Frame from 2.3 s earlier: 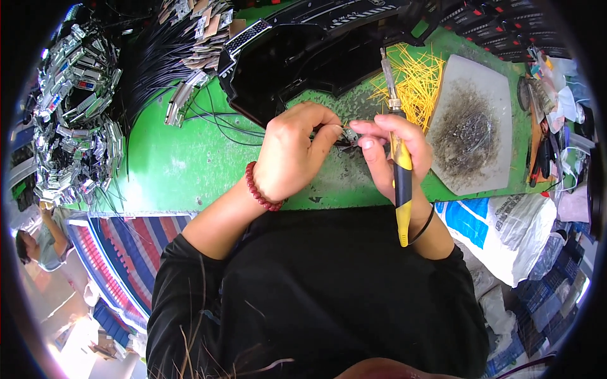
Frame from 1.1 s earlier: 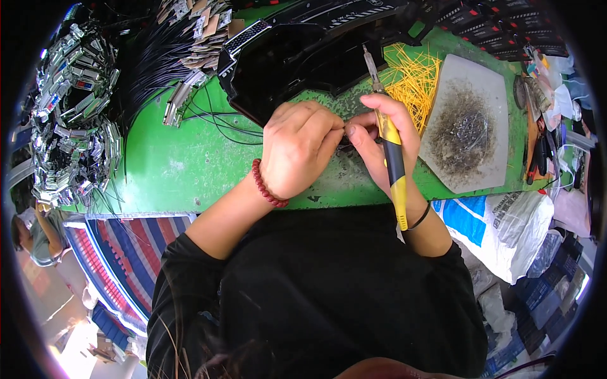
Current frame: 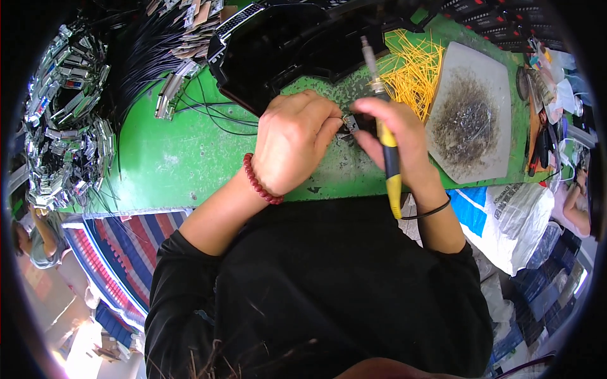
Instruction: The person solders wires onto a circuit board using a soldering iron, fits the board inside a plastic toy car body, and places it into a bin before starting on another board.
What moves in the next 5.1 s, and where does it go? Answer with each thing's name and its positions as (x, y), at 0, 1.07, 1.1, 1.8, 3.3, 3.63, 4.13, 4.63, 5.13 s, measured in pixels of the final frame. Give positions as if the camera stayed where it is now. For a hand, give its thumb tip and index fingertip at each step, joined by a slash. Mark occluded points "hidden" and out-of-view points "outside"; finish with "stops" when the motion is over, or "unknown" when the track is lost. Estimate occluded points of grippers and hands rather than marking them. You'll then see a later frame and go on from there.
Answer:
yellow and black soldering iron: (387, 135) (498, 179) (498, 179) (487, 169) (421, 162) (422, 163) (416, 161) (416, 162) (424, 164)
right hand: (361, 131)/(359, 106) (498, 161)/(498, 148) (495, 159)/(498, 150) (479, 156)/(482, 149) (399, 154)/(409, 142) (399, 156)/(409, 143) (392, 153)/(404, 142) (392, 151)/(403, 142) (400, 157)/(412, 144)

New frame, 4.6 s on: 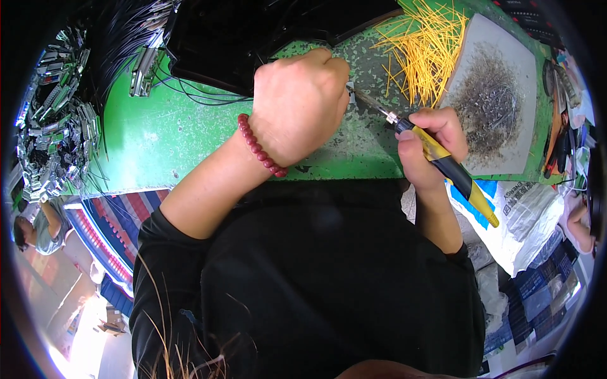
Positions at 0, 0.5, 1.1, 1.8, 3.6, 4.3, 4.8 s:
yellow and black soldering iron: (428, 146) (437, 150) (408, 133) (392, 125) (439, 157) (410, 128) (392, 127)
small circuit board with black and yellow wires: (350, 93) (350, 92) (349, 93) (350, 95) (352, 91) (363, 94) (361, 79)
left hand: (333, 81)/(329, 87) (332, 82)/(328, 86) (335, 83)/(329, 86) (338, 84)/(330, 85) (335, 81)/(326, 87) (343, 90)/(341, 86) (346, 89)/(345, 79)
right hand: (399, 130)/(414, 120) (409, 138)/(424, 124) (374, 107)/(378, 95) (362, 105)/(367, 95) (410, 141)/(425, 128) (369, 104)/(383, 91) (364, 102)/(371, 91)

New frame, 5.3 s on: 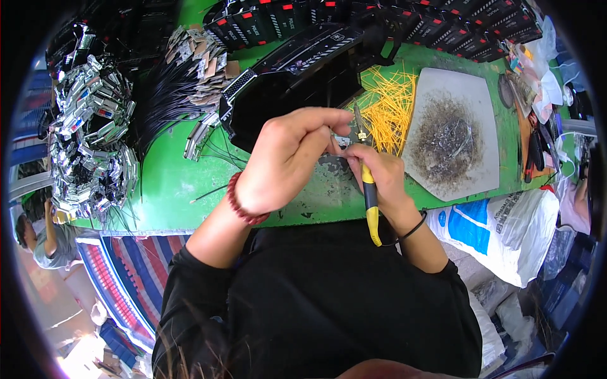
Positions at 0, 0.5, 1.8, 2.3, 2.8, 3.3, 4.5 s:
yellow and black soldering iron: (367, 174) (405, 169) (399, 162) (399, 170) (394, 165) (397, 166) (422, 191)
left hand: (323, 129)/(343, 118) (326, 156)/(330, 147) (348, 172)/(348, 168) (351, 170)/(351, 164) (347, 165)/(345, 163) (344, 168)/(339, 167) (340, 153)/(336, 154)
right hand: (349, 162)/(349, 151) (370, 164)/(387, 141) (362, 170)/(378, 132) (358, 179)/(386, 142) (354, 171)/(377, 136) (359, 170)/(377, 136) (406, 183)/(410, 168)

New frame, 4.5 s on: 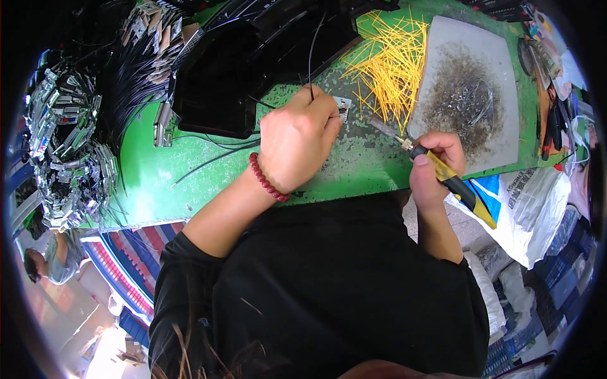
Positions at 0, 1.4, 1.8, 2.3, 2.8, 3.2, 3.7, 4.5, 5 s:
yellow and black soldering iron: (436, 167) (425, 170) (420, 169) (420, 167) (426, 168) (419, 159) (395, 143) (502, 181) (409, 187)
black plastic toy car body: (261, 52) (261, 52) (261, 52) (261, 52) (261, 52) (261, 52) (261, 52) (339, 132) (347, 91)
small circuit board with black and yellow wires: (342, 108) (342, 108) (342, 108) (342, 108) (342, 108) (341, 107) (390, 117) (467, 141) (357, 181)
chrome toy light bar with wires: (164, 122) (164, 122) (164, 122) (164, 122) (164, 122) (164, 122) (164, 122) outside (360, 6)
left hand: (333, 118)/(329, 120) (334, 117)/(330, 116) (333, 114)/(327, 115) (334, 114)/(330, 115) (334, 117)/(329, 117) (330, 117)/(327, 112) (312, 133)/(301, 118) (364, 112)/(361, 103) (316, 86)/(279, 60)
right hand: (417, 157)/(421, 136) (394, 157)/(410, 146) (392, 157)/(407, 147) (390, 156)/(405, 144) (400, 160)/(417, 146) (384, 145)/(388, 121) (339, 124)/(364, 103) (475, 145)/(513, 140) (379, 174)/(376, 161)

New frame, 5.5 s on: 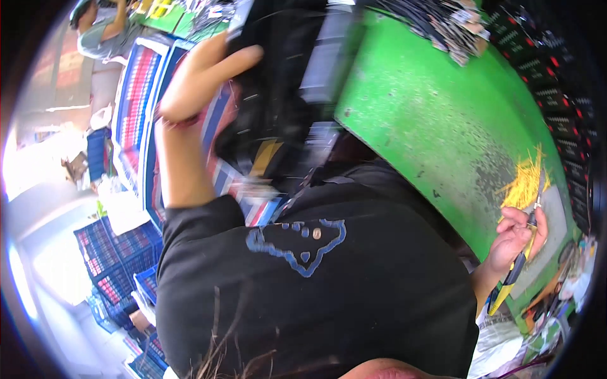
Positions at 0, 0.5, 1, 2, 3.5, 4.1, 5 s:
yellow and black soldering iron: (526, 242) (500, 210) (480, 200) (495, 216) (454, 26) (519, 142) (486, 188)
black plastic toy car body: (285, 90) (264, 159) (289, 144) hidden hidden hidden hidden
chrome toy light bar with wires: (341, 123) (247, 135) hidden hidden hidden hidden hidden
small circuit board with one black wire: hidden hidden hidden (446, 11) outside (500, 102) (474, 153)
left hand: (255, 63)/(252, 62) (257, 167)/(255, 169) (273, 157)/(267, 159) (438, 9)/(437, 4) outside (483, 107)/(504, 105) (418, 106)/(433, 101)
right hand: (528, 235)/(538, 207) (494, 191)/(505, 169) (472, 176)/(478, 161) (483, 194)/(493, 185) (454, 16)/outside (500, 111)/(510, 98) (483, 170)/(493, 157)

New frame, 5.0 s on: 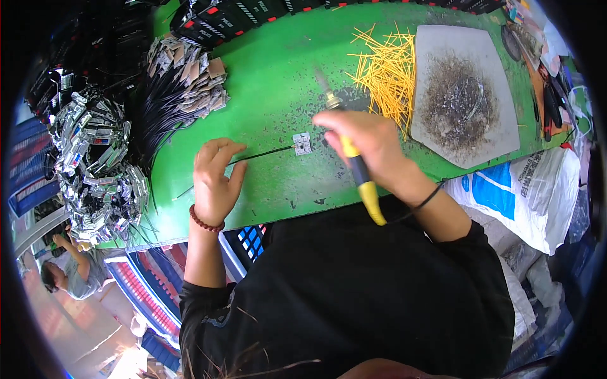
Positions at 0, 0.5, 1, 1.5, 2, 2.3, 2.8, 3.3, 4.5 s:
yellow and black soldering iron: (349, 147) (502, 169) (510, 171) (504, 149) (483, 156) (438, 151) (383, 141) (389, 151) (413, 168)
small circuit board with one black wire: (302, 144) (338, 134) (332, 138) stops
short yellow wire: hidden hidden hidden (320, 64) (307, 82) (281, 95) (323, 147) (332, 152) hidden
left hand: (243, 164)/(242, 150) (339, 139)/(344, 126) (336, 55)/(335, 54) (308, 68)/(310, 60) (289, 93)/(289, 86) (276, 110)/(272, 106) (303, 154)/(300, 153) (325, 160)/(320, 157) (322, 147)/(319, 149)
right hand: (331, 136)/(318, 122) (509, 158)/(499, 125) (504, 149)/(508, 141) (488, 126)/(494, 120) (467, 143)/(473, 132) (413, 144)/(419, 127) (342, 145)/(348, 110) (356, 149)/(355, 120) (383, 165)/(398, 153)

